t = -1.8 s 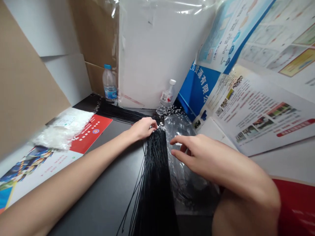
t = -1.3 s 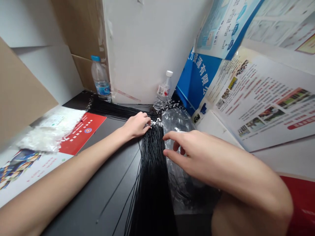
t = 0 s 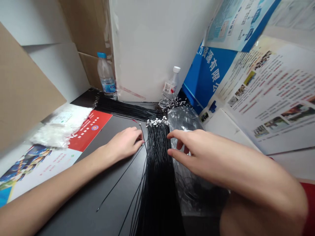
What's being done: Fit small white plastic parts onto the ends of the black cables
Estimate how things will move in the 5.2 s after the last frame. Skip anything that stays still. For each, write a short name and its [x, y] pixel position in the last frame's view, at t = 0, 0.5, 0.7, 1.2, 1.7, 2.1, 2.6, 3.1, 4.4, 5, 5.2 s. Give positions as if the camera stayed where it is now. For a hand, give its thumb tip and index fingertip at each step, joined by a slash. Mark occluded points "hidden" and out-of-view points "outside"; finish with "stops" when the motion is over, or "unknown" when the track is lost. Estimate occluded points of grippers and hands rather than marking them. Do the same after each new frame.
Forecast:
thin black cable: hidden hidden hidden hidden hidden hidden hidden hidden [81, 37] [137, 144] [130, 144]
left hand: [143, 141]/[140, 142] [143, 139]/[142, 137] [145, 140]/[143, 132] [149, 138]/[149, 128] [148, 142]/[146, 129] [135, 224]/[149, 155] [145, 223]/[151, 153] [108, 138]/[107, 131] [55, 136]/[72, 135] stops
right hand: [171, 149]/[170, 144] [169, 151]/[167, 144] [168, 152]/[166, 145] [166, 153]/[163, 146] [165, 152]/[179, 162] [162, 153]/[170, 156] [159, 153]/[166, 156] [116, 129]/[115, 125] [101, 38]/[95, 43] [145, 138]/[145, 142] [132, 144]/[132, 142]

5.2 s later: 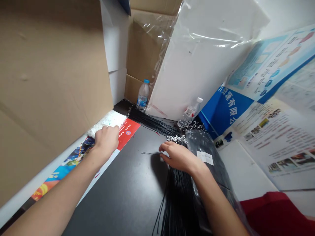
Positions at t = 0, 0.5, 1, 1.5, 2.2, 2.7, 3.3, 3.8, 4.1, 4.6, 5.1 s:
thin black cable: [160, 154] [193, 167] [189, 166] [188, 160] [188, 160] [188, 161] [188, 161] stops
small white plastic part: hidden hidden [146, 147] [148, 147] [149, 143] [149, 143] [150, 143] [151, 143] [151, 142] [151, 143] [151, 146]
left hand: [111, 134]/[116, 134] [130, 136]/[133, 138] [148, 145]/[145, 143] [149, 147]/[146, 142] [148, 144]/[145, 138] [147, 144]/[145, 139] [148, 144]/[145, 140] [151, 143]/[146, 139] [150, 141]/[148, 137] [152, 144]/[150, 144] [153, 146]/[150, 147]
right hand: [163, 155]/[160, 153] [147, 153]/[148, 154] [151, 149]/[149, 151] [151, 147]/[151, 150] [151, 145]/[152, 147] [151, 145]/[152, 148] [152, 144]/[154, 148] [151, 145]/[151, 148] [153, 145]/[152, 147] [153, 146]/[153, 148] [153, 147]/[153, 149]

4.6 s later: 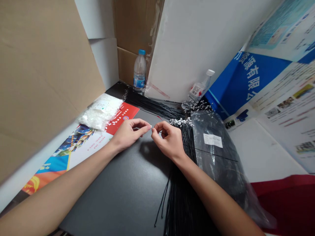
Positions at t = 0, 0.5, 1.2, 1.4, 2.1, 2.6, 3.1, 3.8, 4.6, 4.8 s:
thin black cable: [196, 149] [196, 148] [196, 148] [196, 148] [155, 127] [223, 164] [189, 155] hidden hidden hidden
small white plastic part: [151, 127] [151, 130] [152, 130] [152, 130] [142, 118] [180, 98] hidden hidden hidden hidden
left hand: [152, 128]/[150, 129] [153, 131]/[150, 132] [155, 129]/[152, 134] [154, 129]/[152, 133] [145, 117]/[142, 119] [143, 128]/[142, 129] [113, 118]/[117, 119] [112, 120]/[113, 125] [137, 127]/[137, 128] [142, 124]/[140, 122]
right hand: [153, 131]/[154, 133] [154, 132]/[154, 134] [153, 132]/[153, 134] [153, 132]/[154, 134] [158, 134]/[160, 139] [188, 113]/[191, 123] [184, 132]/[191, 142] [144, 115]/[146, 114] [131, 98]/[130, 99] unknown

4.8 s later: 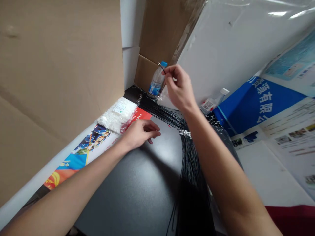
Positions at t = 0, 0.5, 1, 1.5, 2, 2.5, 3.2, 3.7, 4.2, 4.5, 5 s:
thin black cable: [165, 113] [178, 134] [181, 141] [180, 140] [182, 142] [182, 143] [176, 143] [285, 141] [200, 166] [198, 168] hidden
small white plastic part: hidden [167, 136] [169, 136] [168, 138] [168, 139] [169, 140] [168, 138] [290, 81] hidden hidden hidden
left hand: [160, 134]/[158, 132] [171, 139]/[169, 135] [172, 139]/[170, 136] [172, 140]/[170, 138] [172, 141]/[170, 139] [173, 140]/[168, 141] [173, 137]/[168, 139] [173, 130]/[171, 128] [171, 146]/[168, 146] [167, 149]/[165, 151] [163, 148]/[162, 152]

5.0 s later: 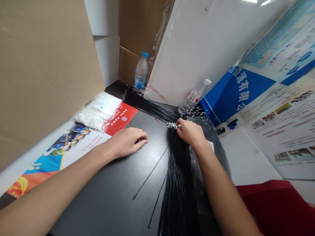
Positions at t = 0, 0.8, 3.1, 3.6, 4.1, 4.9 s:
left hand: [146, 141]/[146, 145] [173, 190]/[175, 177] unknown
right hand: [179, 128]/[177, 126] [178, 129]/[178, 129] [138, 99]/[137, 100] unknown

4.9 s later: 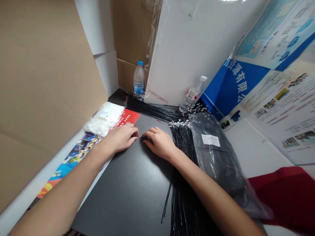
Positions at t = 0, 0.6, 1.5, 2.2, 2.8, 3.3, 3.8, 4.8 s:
left hand: [137, 136]/[137, 138] [139, 137]/[140, 138] [147, 135]/[145, 135] [149, 136]/[148, 132] [148, 137]/[150, 134] [148, 135]/[147, 133] [148, 134]/[148, 132] [147, 137]/[146, 134]
right hand: [144, 140]/[142, 138] [148, 135]/[147, 136] [149, 135]/[148, 137] [150, 136]/[149, 139] [150, 136]/[150, 139] [152, 135]/[152, 137] [149, 138]/[148, 139] [150, 137]/[149, 139]

